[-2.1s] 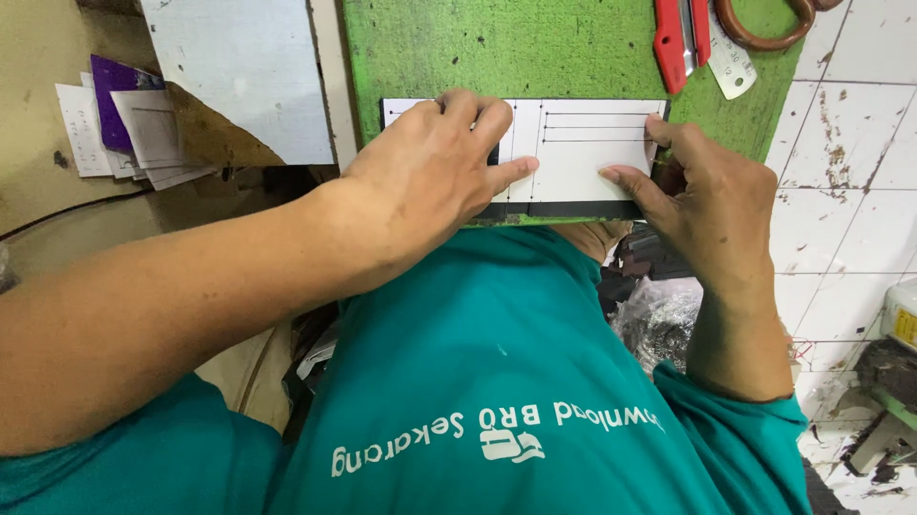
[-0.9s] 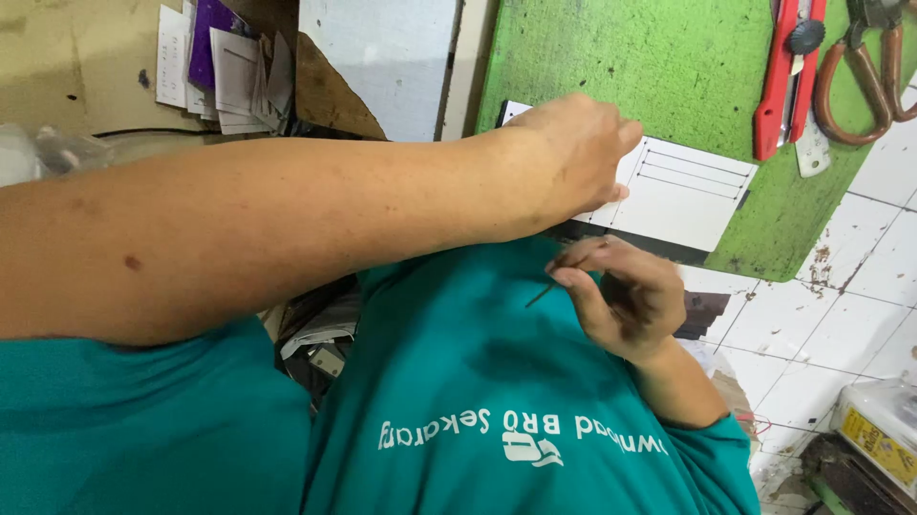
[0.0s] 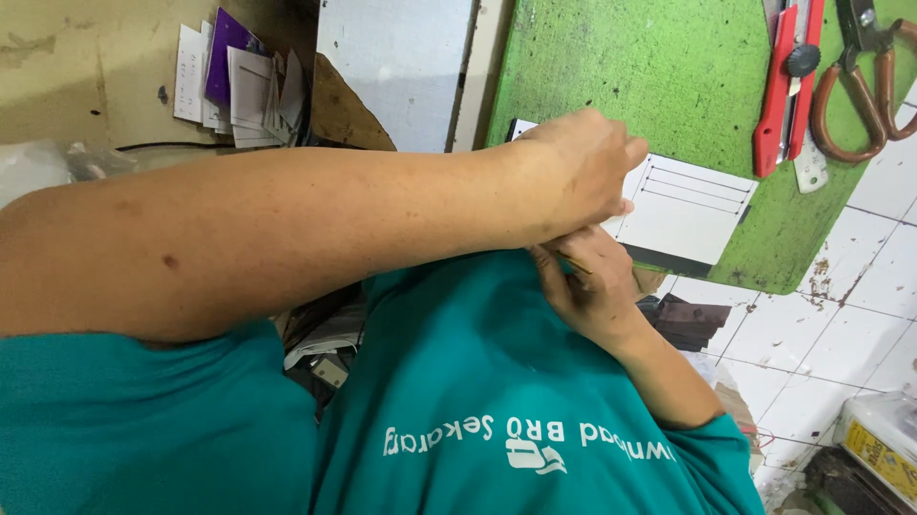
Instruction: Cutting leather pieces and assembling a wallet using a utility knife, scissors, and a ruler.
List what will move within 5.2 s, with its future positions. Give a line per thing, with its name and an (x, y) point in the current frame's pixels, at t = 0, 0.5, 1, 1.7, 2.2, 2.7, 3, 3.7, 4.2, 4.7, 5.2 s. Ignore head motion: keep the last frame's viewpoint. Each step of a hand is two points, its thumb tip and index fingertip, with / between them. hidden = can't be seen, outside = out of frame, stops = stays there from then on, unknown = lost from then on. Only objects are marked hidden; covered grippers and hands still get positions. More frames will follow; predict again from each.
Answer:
thin brass stylus: (570, 257) (580, 256) (652, 267) (687, 266) (757, 282) (792, 293) (796, 291) (799, 284) (826, 229) (819, 221) (783, 294)
left hand: (597, 195)/(604, 186) (596, 196)/(590, 180) (592, 223)/(576, 195) (581, 209)/(610, 195) (603, 230)/(676, 226) (608, 219)/(699, 233) (640, 207)/(705, 242) (640, 201)/(705, 240) (641, 196)/(704, 243) (641, 196)/(703, 240) (595, 192)/(688, 235)
right hand: (531, 239)/(531, 246) (546, 238)/(545, 245) (613, 246)/(614, 242) (654, 251)/(661, 248) (722, 267)/(725, 259) (756, 272)/(767, 263) (764, 276)/(772, 271) (767, 267)/(786, 260) (806, 217)/(814, 205) (801, 205)/(811, 195) (763, 271)/(770, 259)

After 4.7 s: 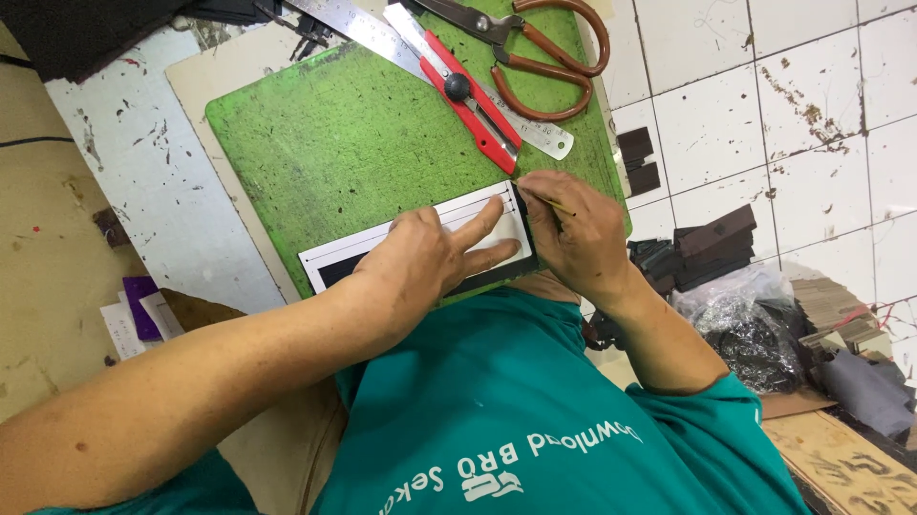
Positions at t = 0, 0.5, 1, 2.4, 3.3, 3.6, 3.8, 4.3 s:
thin brass stylus: (546, 199) (565, 268) hidden hidden hidden hidden hidden hidden
left hand: (435, 246)/(515, 244) (403, 262)/(506, 245) (410, 264)/(507, 242) (427, 291)/(412, 250) (411, 291)/(397, 259) (406, 293)/(392, 264) (404, 294)/(391, 266) (398, 295)/(387, 271)
right hand: (524, 195)/(523, 185) (541, 258)/(533, 249) (526, 248)/(546, 271) (268, 365)/(272, 362) (262, 362)/(282, 359) (263, 355)/(274, 354) (262, 352)/(273, 350) (268, 316)/(275, 314)

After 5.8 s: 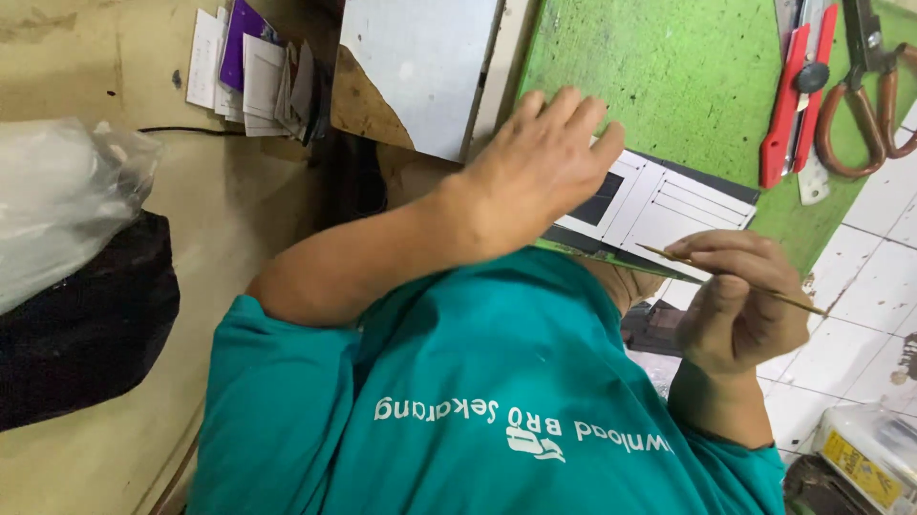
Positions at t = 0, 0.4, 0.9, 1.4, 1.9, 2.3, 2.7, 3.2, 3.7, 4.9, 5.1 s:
white card wallet template: (628, 200) (704, 71) outside outside stops
black leather wallet panel: (630, 197) (630, 197) (630, 197) (630, 197) (630, 197) (628, 208) (633, 229) (539, 172) (536, 141) (494, 140) (494, 140)
thin brass stylus: (731, 279) (817, 284) (610, 150) (543, 48) outside stops
red utility knife: (798, 93) (798, 93) (798, 93) (798, 93) (798, 93) (787, 84) (818, 46) (809, 101) (790, 168) (641, 281) (640, 282)
steel ruler: (797, 60) (797, 60) (797, 60) (797, 60) (797, 60) (797, 60) (797, 60) (802, 74) (770, 65) (627, 145) (623, 148)
left hand: (542, 165)/(609, 135) (561, 69)/outside (388, 81)/(348, 16) (364, 83)/(342, 26) (463, 113)/(435, 41) (626, 224)/(658, 159) (672, 203)/(658, 186) (577, 133)/(570, 133) (576, 89)/(573, 86) (628, 156)/(652, 87) (627, 158)/(650, 88)
right hand: (735, 280)/(701, 261) (840, 289)/(798, 263) (617, 101)/outside outside (804, 57)/(888, 0) (753, 113)/(818, 72) (782, 92)/(813, 76) (754, 145)/(778, 135) (735, 199)/(768, 189) (604, 277)/(639, 238) (607, 277)/(638, 236)

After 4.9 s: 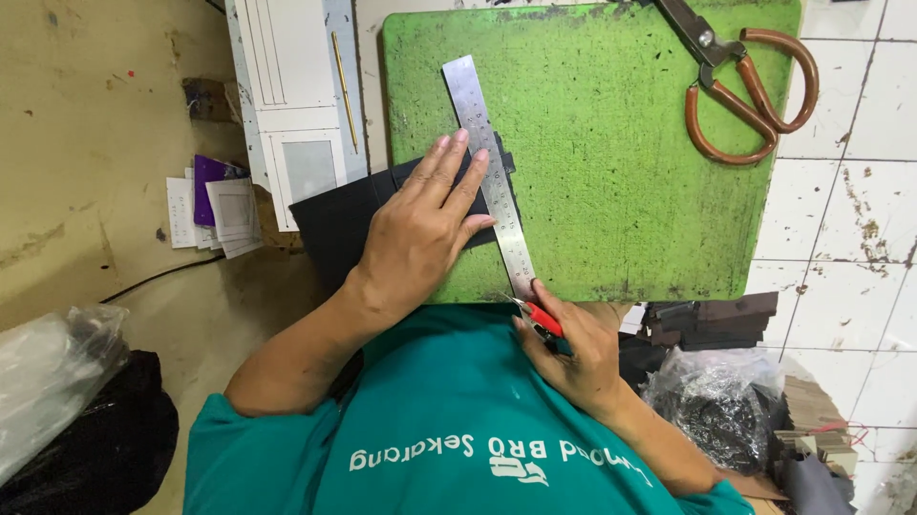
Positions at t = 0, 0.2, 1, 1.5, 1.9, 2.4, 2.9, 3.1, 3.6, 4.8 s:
red utility knife: (547, 322) (545, 323) (550, 311) (539, 215) (510, 175) (545, 291) (513, 176) (510, 185) (565, 279) (614, 286)
steel ruler: (499, 203) (499, 204) (499, 208) (503, 217) (503, 217) (503, 217) (503, 217) (503, 217) (503, 217) (606, 178)
left hand: (496, 215)/(490, 156) (497, 217)/(489, 157) (518, 235)/(489, 159) (513, 237)/(487, 159) (507, 239)/(486, 157) (513, 240)/(491, 153) (514, 239)/(487, 154) (513, 237)/(490, 153) (519, 241)/(488, 153) (456, 215)/(426, 164)
right hand: (518, 323)/(530, 283) (520, 323)/(529, 282) (535, 321)/(546, 278) (544, 258)/(554, 193) (524, 230)/(521, 156) (574, 357)/(558, 291) (512, 241)/(531, 163) (514, 254)/(528, 182) (577, 325)/(580, 264) (596, 281)/(622, 238)

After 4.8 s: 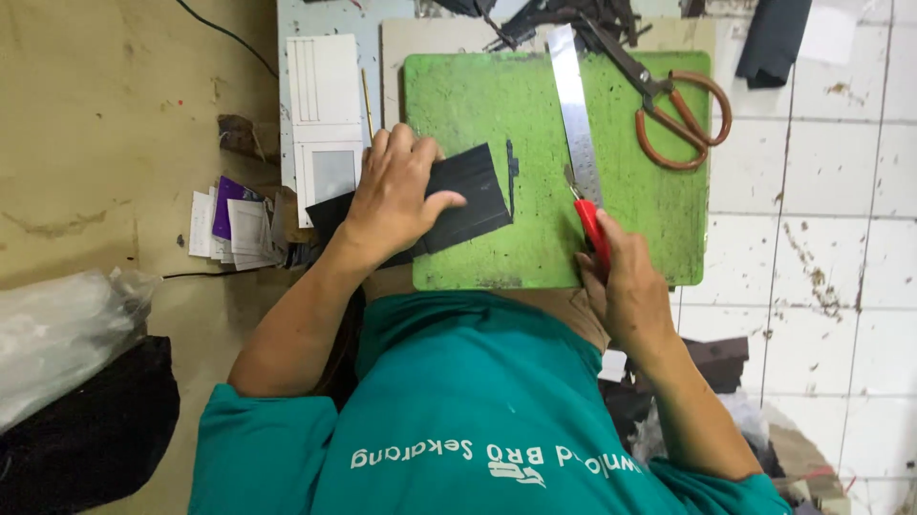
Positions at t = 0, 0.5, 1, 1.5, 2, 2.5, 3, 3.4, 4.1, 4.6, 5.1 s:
black leather wallet panel: (413, 210) (423, 213) (426, 208) (444, 250) (439, 252) (438, 246) (421, 222) (423, 226) (409, 234) (409, 234) (413, 226)
brown-handled scissors: (658, 94) (659, 96) (637, 184) (566, 253) (561, 252) (565, 242) (573, 280) (570, 282) (662, 161) (647, 169) (646, 161)
thin black leather offcut strip: (512, 172) (512, 172) (512, 172) (512, 172) (512, 172) (512, 172) (512, 172) (512, 172) (512, 172) (556, 93) hidden
left hand: (459, 205)/(436, 161) (456, 182)/(466, 151) (458, 182)/(478, 132) (492, 222)/(522, 167) (480, 225)/(506, 171) (474, 216)/(501, 161) (449, 187)/(472, 126) (449, 191)/(477, 131) (499, 173)/(505, 136) (541, 91)/(535, 84) (424, 203)/(404, 163)
right hand: (578, 264)/(597, 219) (659, 138)/(680, 88) (607, 220)/(624, 173) (549, 285)/(535, 254) (542, 285)/(531, 253) (546, 276)/(537, 255) (562, 314)/(539, 274) (554, 317)/(538, 279) (647, 185)/(669, 146) (636, 196)/(656, 165) (572, 238)/(599, 198)

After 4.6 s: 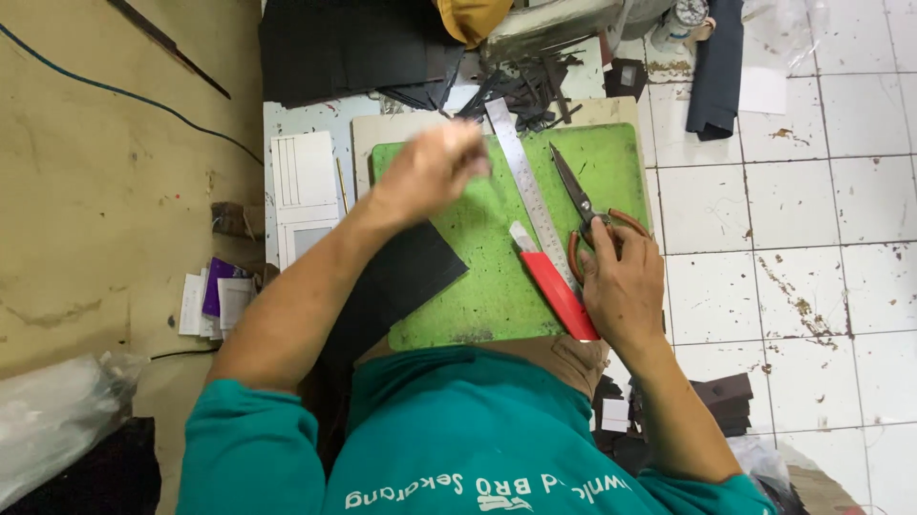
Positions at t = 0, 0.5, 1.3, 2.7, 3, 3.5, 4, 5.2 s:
black leather wallet panel: (378, 292) (382, 291) (424, 245) (424, 245) (424, 245) (424, 245) (424, 245) (425, 254)
red utility knife: (556, 289) (538, 272) (469, 299) (465, 296) (466, 302) (480, 291) (474, 297) (474, 301)
left hand: (484, 168)/(478, 163) (391, 270)/(372, 236) (421, 267)/(410, 223) (420, 267)/(408, 222) (423, 265)/(410, 220) (420, 266)/(408, 223) (420, 266)/(407, 224) (428, 263)/(400, 215)
right hand: (581, 250)/(594, 222) (529, 291)/(549, 254) (478, 331)/(468, 285) (476, 331)/(460, 285) (482, 340)/(463, 292) (486, 326)/(477, 282) (484, 330)/(472, 287) (483, 338)/(475, 288)

